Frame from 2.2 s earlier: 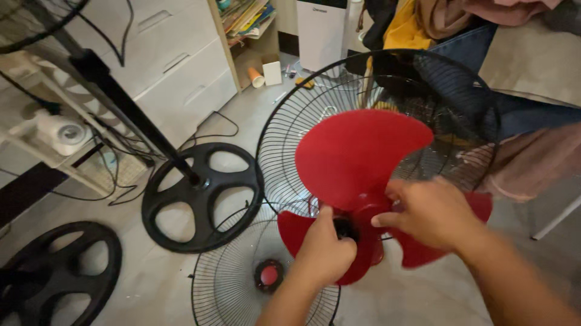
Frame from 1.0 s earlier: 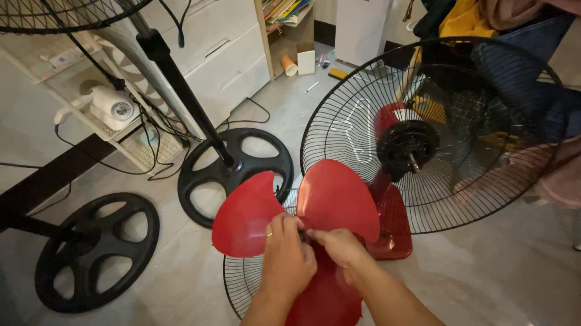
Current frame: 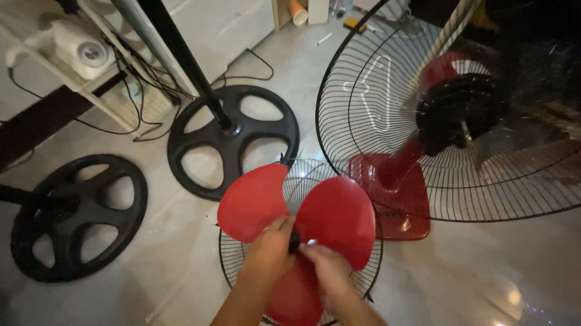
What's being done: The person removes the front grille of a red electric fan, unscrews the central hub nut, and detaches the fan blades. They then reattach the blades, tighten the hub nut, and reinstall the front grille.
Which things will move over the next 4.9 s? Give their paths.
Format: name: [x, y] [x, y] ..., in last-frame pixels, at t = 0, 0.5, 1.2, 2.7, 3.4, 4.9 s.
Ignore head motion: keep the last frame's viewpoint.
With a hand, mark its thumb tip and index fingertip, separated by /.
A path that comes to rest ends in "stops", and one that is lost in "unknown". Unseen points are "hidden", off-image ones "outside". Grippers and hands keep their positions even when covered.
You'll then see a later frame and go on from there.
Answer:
red three-blade fan propeller: [296, 237] [299, 240] [302, 227] [319, 221] stops
black blade cap nut: [294, 241] [296, 238] [301, 230] [327, 239] stops
left hand: [291, 255]/[292, 217] [293, 248]/[290, 226] [314, 241]/[302, 218] [453, 137]/[448, 104] [458, 156]/[445, 103] [456, 140]/[452, 95]
right hand: [305, 249]/[302, 251] [317, 249]/[307, 252] [319, 221]/[326, 213] [459, 113]/[430, 119] [446, 119]/[459, 124] [488, 111]/[478, 112]

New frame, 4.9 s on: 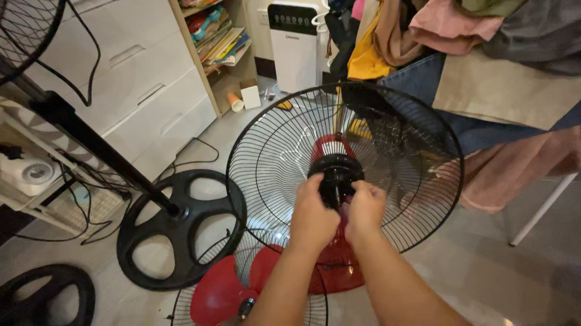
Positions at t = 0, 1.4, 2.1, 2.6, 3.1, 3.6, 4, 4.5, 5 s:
black ring-shaped grille lock nut: [337, 189] [341, 189] [341, 188] [339, 194] [338, 190] [341, 191] [342, 189] [340, 190] [340, 205]
left hand: [330, 208]/[321, 176] [337, 214]/[329, 178] [336, 210]/[326, 179] [337, 220]/[329, 198] [333, 214]/[324, 188] [338, 216]/[326, 190] [340, 214]/[329, 180] [338, 212]/[325, 181] [333, 216]/[334, 202]
right hand: [353, 180]/[352, 180] [373, 178]/[349, 188] [381, 182]/[355, 191] [385, 177]/[360, 184] [381, 181]/[361, 189] [379, 182]/[354, 187] [375, 184]/[352, 188] [374, 188]/[351, 187] [364, 197]/[348, 196]

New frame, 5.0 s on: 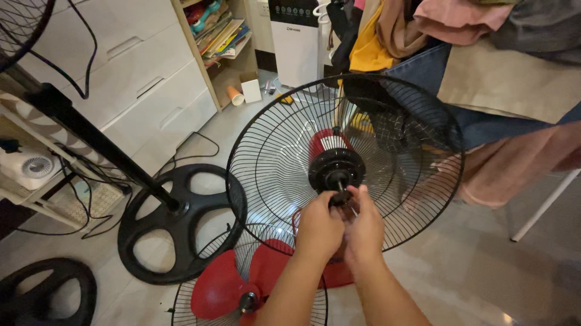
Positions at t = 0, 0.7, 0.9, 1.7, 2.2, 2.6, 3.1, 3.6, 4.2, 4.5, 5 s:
black wire rear fan grille: [345, 167] [345, 167] [345, 167] [345, 167] [345, 167] [345, 167] [345, 167] [346, 172] [334, 211] [246, 266] [229, 296]
black ring-shaped grille lock nut: [340, 197] [252, 264] [245, 265] [249, 289] [237, 286] stops
left hand: [334, 209]/[335, 194] [251, 277]/[252, 259] [249, 277]/[245, 261] [261, 295]/[248, 281] [299, 238]/[298, 234] [335, 201]/[333, 190] [246, 192]/[208, 182] [233, 203]/[236, 197] [197, 264]/[199, 256] [120, 308]/[119, 307] outside
right hand: [366, 189]/[349, 188] [289, 238]/[275, 248] [274, 245]/[263, 256] [276, 253]/[265, 268] [331, 222]/[321, 227] [395, 184]/[362, 187] [453, 194]/[486, 194] [452, 204]/[458, 198] [506, 212]/[517, 207] [398, 248]/[406, 228] [309, 269]/[312, 247]

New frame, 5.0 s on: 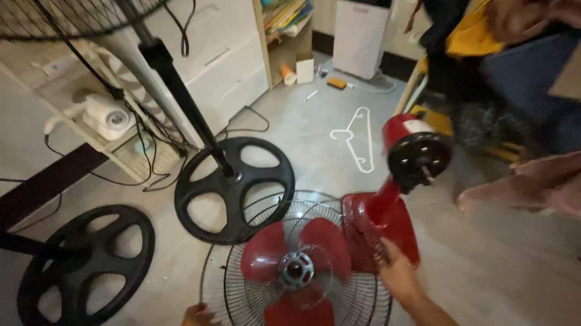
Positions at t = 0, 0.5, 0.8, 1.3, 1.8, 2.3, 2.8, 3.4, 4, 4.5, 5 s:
black wire rear fan grille: [296, 270] [308, 272] [305, 267] [296, 277] [296, 277] [296, 277] [296, 277] [296, 277] [298, 271] [327, 254] [317, 244]
black ring-shaped grille lock nut: [291, 260] [291, 260] [291, 260] [291, 260] [291, 260] [291, 260] [291, 260] [291, 260] [291, 260] [291, 260] [273, 247]
left hand: [211, 287]/[204, 285] [248, 299]/[239, 292] [278, 286]/[271, 270] [325, 269]/[318, 251] [296, 271]/[308, 258] [295, 266]/[306, 246] [309, 259]/[316, 240] [250, 270]/[237, 264] [229, 310]/[221, 302] [241, 301]/[233, 285] [268, 273]/[273, 249]
right hand: [377, 258]/[379, 238] [380, 272]/[380, 252] [379, 274]/[385, 252] [360, 243]/[351, 238] [379, 249]/[362, 251] [391, 234]/[371, 228] [385, 233]/[364, 228] [371, 282]/[385, 264] [378, 273]/[378, 261] [411, 250]/[412, 241] [399, 234]/[403, 227]

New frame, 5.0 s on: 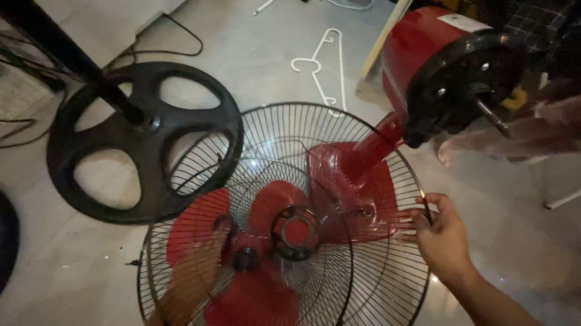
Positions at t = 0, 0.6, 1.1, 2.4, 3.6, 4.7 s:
black wire rear fan grille: [292, 228] [290, 228] [463, 193] [558, 82] [569, 74] outside
black ring-shaped grille lock nut: [224, 226] [142, 281] [136, 262] [318, 74] outside [554, 155]
left hand: [218, 263]/[224, 230] [123, 282]/[118, 279] [186, 241]/[185, 239] [349, 69]/[322, 77] outside [573, 154]/[516, 136]
right hand: [415, 212]/[418, 201] [433, 199]/[438, 183] outside outside [528, 145]/outside [565, 148]/outside

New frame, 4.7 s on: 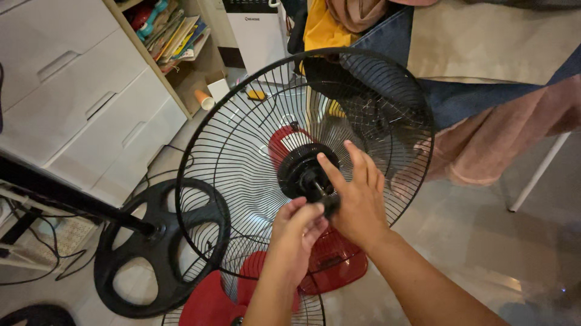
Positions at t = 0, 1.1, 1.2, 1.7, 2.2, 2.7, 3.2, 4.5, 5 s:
black ring-shaped grille lock nut: [328, 205] [318, 184] [318, 183] [316, 181] [315, 179] [315, 181] [315, 181] [310, 181] [308, 178]
left hand: [315, 208]/[305, 199] [310, 178]/[310, 181] [309, 178]/[309, 181] [299, 182]/[306, 188] [295, 181]/[305, 185] [295, 182]/[304, 185] [292, 175]/[304, 195] [280, 183]/[295, 187] [279, 183]/[295, 187]
right hand: [323, 202]/[320, 156] [330, 202]/[320, 169] [331, 202]/[320, 170] [329, 197]/[317, 168] [323, 196]/[319, 168] [318, 196]/[320, 168] [307, 194]/[330, 185] [310, 202]/[327, 187] [315, 205]/[328, 177]

